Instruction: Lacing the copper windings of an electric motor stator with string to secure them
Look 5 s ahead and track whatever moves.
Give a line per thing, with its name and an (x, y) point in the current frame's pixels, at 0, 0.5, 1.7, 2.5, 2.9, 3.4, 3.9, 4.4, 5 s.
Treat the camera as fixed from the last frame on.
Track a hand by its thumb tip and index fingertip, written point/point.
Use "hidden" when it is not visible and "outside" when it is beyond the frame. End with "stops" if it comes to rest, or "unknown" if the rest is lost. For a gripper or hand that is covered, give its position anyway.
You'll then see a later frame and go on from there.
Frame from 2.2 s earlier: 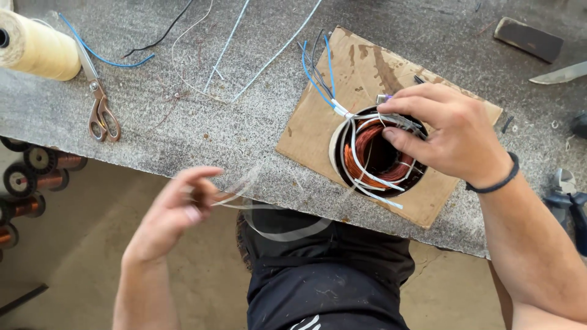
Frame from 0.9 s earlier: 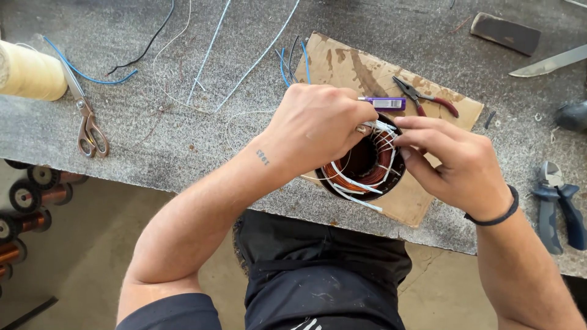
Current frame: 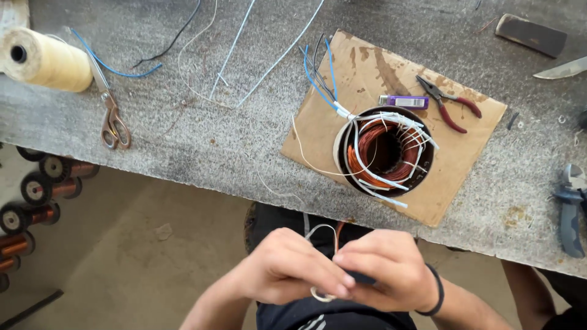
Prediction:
white lacing string: (298, 197) (318, 207) (302, 203) (380, 215) (335, 167) (326, 171) (330, 191) (337, 195) (346, 198)
copper wire lacing needle: (338, 237) (363, 241) (410, 234) (415, 199) (409, 156) (401, 177) (425, 217) (423, 211) (419, 219)
left hand: (328, 293)/(341, 295) (351, 280)/(360, 272) (386, 229)/(391, 222) (373, 205)/(372, 186) (318, 116)/(321, 115) (322, 108)/(326, 108) (323, 108)/(330, 110) (334, 126)/(356, 123) (351, 114)/(362, 124)
right hand: (344, 292)/(338, 260) (372, 268)/(373, 259) (420, 250)/(440, 256) (439, 232)/(464, 236) (421, 180)/(431, 171) (432, 184)/(419, 172) (483, 195)/(446, 216) (467, 187)/(443, 192) (464, 209)/(439, 221)

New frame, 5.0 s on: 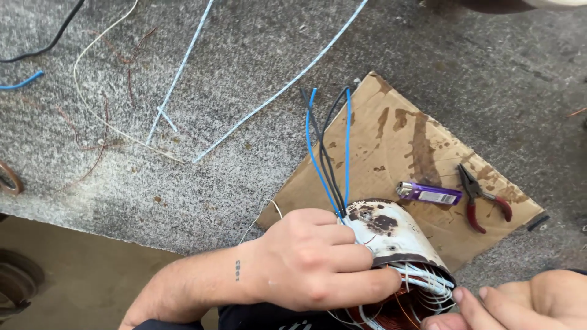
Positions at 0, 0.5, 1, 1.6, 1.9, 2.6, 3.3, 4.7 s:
white lacing string: (344, 318) (349, 321) outside outside outside outside (339, 291) (337, 298)
copper wire lacing needle: (414, 313) (420, 293) (444, 278) hidden hidden hidden (423, 265) hidden
left hand: (384, 276)/(393, 278) (399, 280)/(402, 272) (370, 285)/(378, 277) (425, 259)/(430, 250) (425, 268)/(418, 272) (401, 270)/(407, 272) (296, 281)/(310, 270) (299, 272)/(308, 263)
right hand: (465, 320)/outside (434, 291)/(452, 299) (452, 274)/(459, 289) (437, 278)/(458, 275) (445, 305)/(457, 288) (438, 281)/(444, 283) (436, 291)/(441, 274) (422, 289)/(434, 268)

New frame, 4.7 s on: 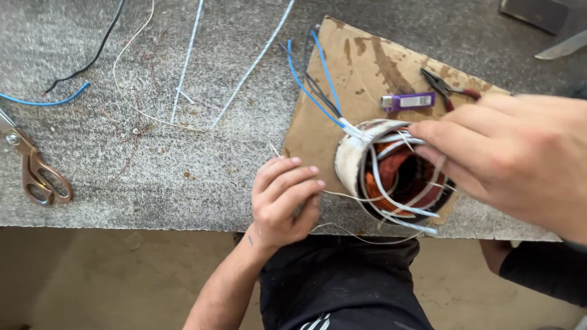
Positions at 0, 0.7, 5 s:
white lacing string: (353, 197) (381, 188) (451, 250)
left hand: (316, 193)/(321, 186) (364, 206)/(361, 184) (412, 228)/(428, 224)
right hand: (413, 147)/(417, 129) (407, 111)/(426, 124) (474, 275)/(467, 273)

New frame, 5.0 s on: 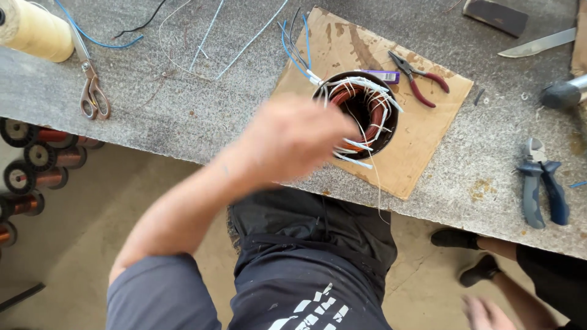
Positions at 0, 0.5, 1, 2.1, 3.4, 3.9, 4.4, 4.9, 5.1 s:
white lacing string: (371, 165) (367, 151) (362, 144) (371, 142) (355, 125) (360, 135) (366, 146) (374, 152) (374, 152)
copper wire lacing needle: hidden hidden (366, 181) (389, 120) (359, 88) (360, 83) (364, 72) (368, 75) (363, 77)
left hand: (340, 140)/(353, 138) (332, 209)/(336, 200) (348, 172)/(347, 170) (309, 144)/(311, 149) (312, 147)/(311, 150) (315, 148)/(314, 152) (317, 150)/(318, 152) stops
right hand: (455, 285)/(448, 284) (339, 211)/(340, 212) (422, 237)/(412, 217) (389, 141)/(398, 133) (371, 101)/(376, 94) (369, 93)/(377, 84) (355, 79)/(368, 74) (353, 76)/(367, 70) (350, 76)/(361, 75)

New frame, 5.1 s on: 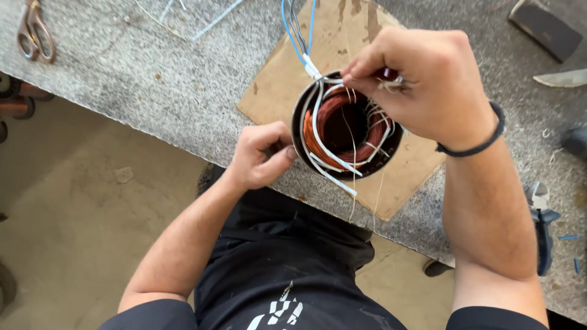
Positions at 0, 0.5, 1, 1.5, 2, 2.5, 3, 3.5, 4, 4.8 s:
white lacing string: (355, 174) (354, 174) (353, 169) (354, 166) (356, 163) (347, 163) (348, 183) (347, 176) (320, 212) (349, 193)
copper wire lacing needle: (362, 77) (352, 66) (345, 66) hidden hidden hidden (349, 65) hidden hidden (371, 73)
left hand: (297, 149)/(291, 153) (296, 149)/(288, 154) (296, 149)/(289, 153) (294, 150)/(287, 152) (295, 151)/(287, 153) (295, 152)/(285, 154) (295, 153)/(285, 154) (297, 152)/(288, 152) (282, 91)/(274, 101) (362, 67)/(360, 67)
right hand: (346, 73)/(359, 76) (336, 74)/(352, 62) (329, 71)/(344, 60) (319, 60)/(344, 76) (372, 64)/(373, 85) (372, 48)/(376, 86) (352, 118)/(365, 135) (384, 160)/(388, 156) (354, 144)/(356, 142) (351, 130)/(354, 134)

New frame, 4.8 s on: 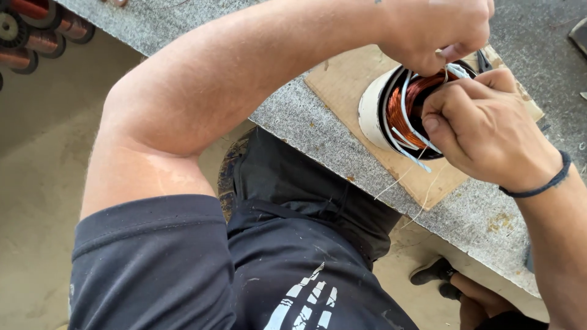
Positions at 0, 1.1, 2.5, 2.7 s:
white lacing string: (399, 179) (398, 176) (422, 185) (404, 183)
copper wire lacing needle: (444, 66) (428, 57) (425, 247) (393, 252)
left hand: (436, 59)/(435, 58) (438, 50)/(421, 48) (453, 78)/(469, 73) (481, 119)/(468, 97)
right hand: (434, 112)/(435, 117) (423, 117)/(426, 121) (474, 326)/(433, 302) (435, 322)/(401, 306)

